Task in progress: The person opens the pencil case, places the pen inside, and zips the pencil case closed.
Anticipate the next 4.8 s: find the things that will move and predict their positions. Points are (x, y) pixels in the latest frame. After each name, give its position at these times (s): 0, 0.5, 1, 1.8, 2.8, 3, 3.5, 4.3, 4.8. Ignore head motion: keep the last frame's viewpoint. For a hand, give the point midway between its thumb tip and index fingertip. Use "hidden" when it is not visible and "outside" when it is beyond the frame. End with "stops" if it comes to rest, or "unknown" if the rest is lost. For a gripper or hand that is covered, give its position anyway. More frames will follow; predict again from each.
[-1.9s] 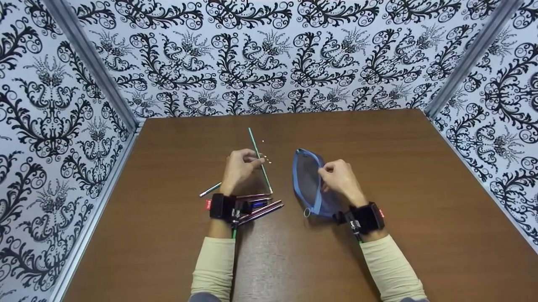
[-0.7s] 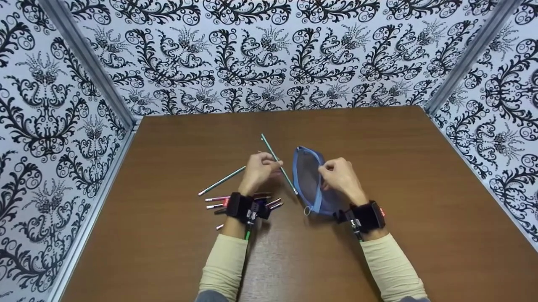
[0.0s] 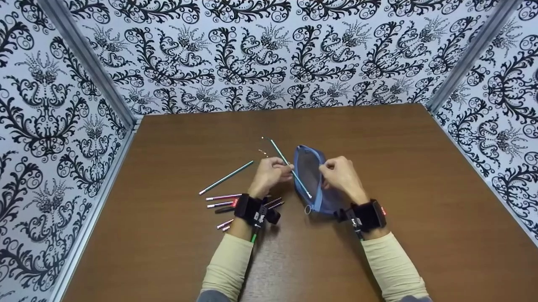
teal pencil: (291, 169) (298, 174) (303, 176) (305, 175) hidden hidden hidden hidden hidden
left hand: (293, 170) (302, 177) (308, 183) (311, 185) (306, 178) (303, 176) (283, 166) (239, 164) (231, 175)

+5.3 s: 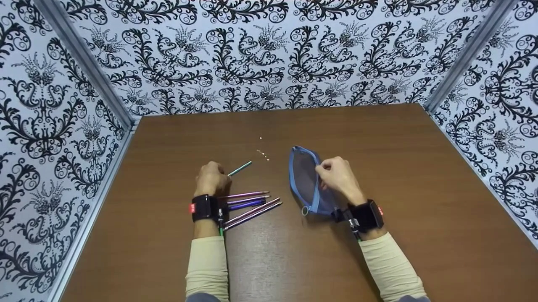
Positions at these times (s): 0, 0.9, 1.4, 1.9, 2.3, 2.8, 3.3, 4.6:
teal pencil: (228, 176) (225, 178) (226, 178) (224, 177) (228, 170) (232, 162) (235, 163) (265, 163)
left hand: (228, 181) (223, 182) (220, 182) (224, 184) (228, 178) (233, 167) (237, 166) (269, 168)

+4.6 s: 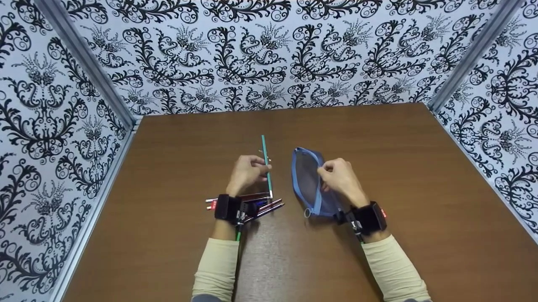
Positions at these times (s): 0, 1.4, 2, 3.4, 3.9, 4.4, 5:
teal pencil: (267, 166) (283, 177) (287, 181) (296, 184) (301, 182) (306, 182) (308, 182)
left hand: (271, 169) (287, 179) (292, 183) (301, 186) (306, 184) (309, 185) (311, 184)

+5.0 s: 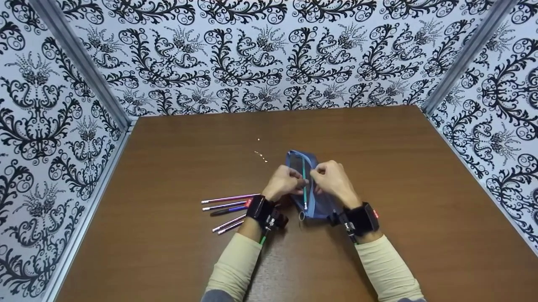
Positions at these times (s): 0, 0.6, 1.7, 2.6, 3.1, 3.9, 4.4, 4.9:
left hand: (307, 185) (308, 186) (309, 187) (307, 187) (300, 187) (285, 185) (275, 185) (264, 188)

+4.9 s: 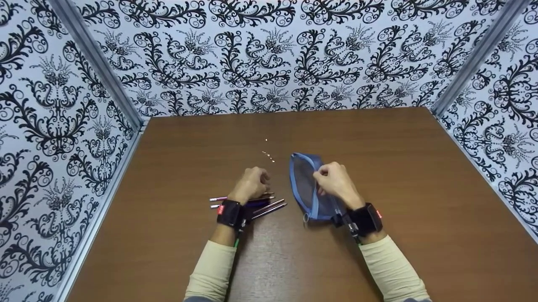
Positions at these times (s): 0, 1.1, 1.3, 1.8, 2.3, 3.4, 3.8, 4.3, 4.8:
pink striped pencil: (223, 198) (223, 198) (223, 198) (223, 198) (240, 194) (237, 189) (236, 188) (234, 189) (238, 184)
left hand: (271, 187) (246, 191) (245, 192) (246, 192) (244, 193) (241, 193) (240, 193) (238, 193) (243, 191)

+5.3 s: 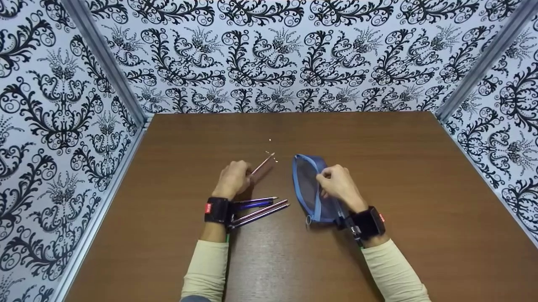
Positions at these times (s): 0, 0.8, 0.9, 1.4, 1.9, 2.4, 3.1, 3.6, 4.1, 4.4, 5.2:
pink striped pencil: (251, 174) (262, 175) (263, 175) (267, 175) (269, 176) (269, 175) (274, 173) (279, 174) (284, 177) (287, 179) (293, 188)
left hand: (252, 179) (265, 179) (266, 180) (270, 180) (272, 180) (273, 178) (277, 177) (282, 178) (288, 181) (290, 183) (295, 192)

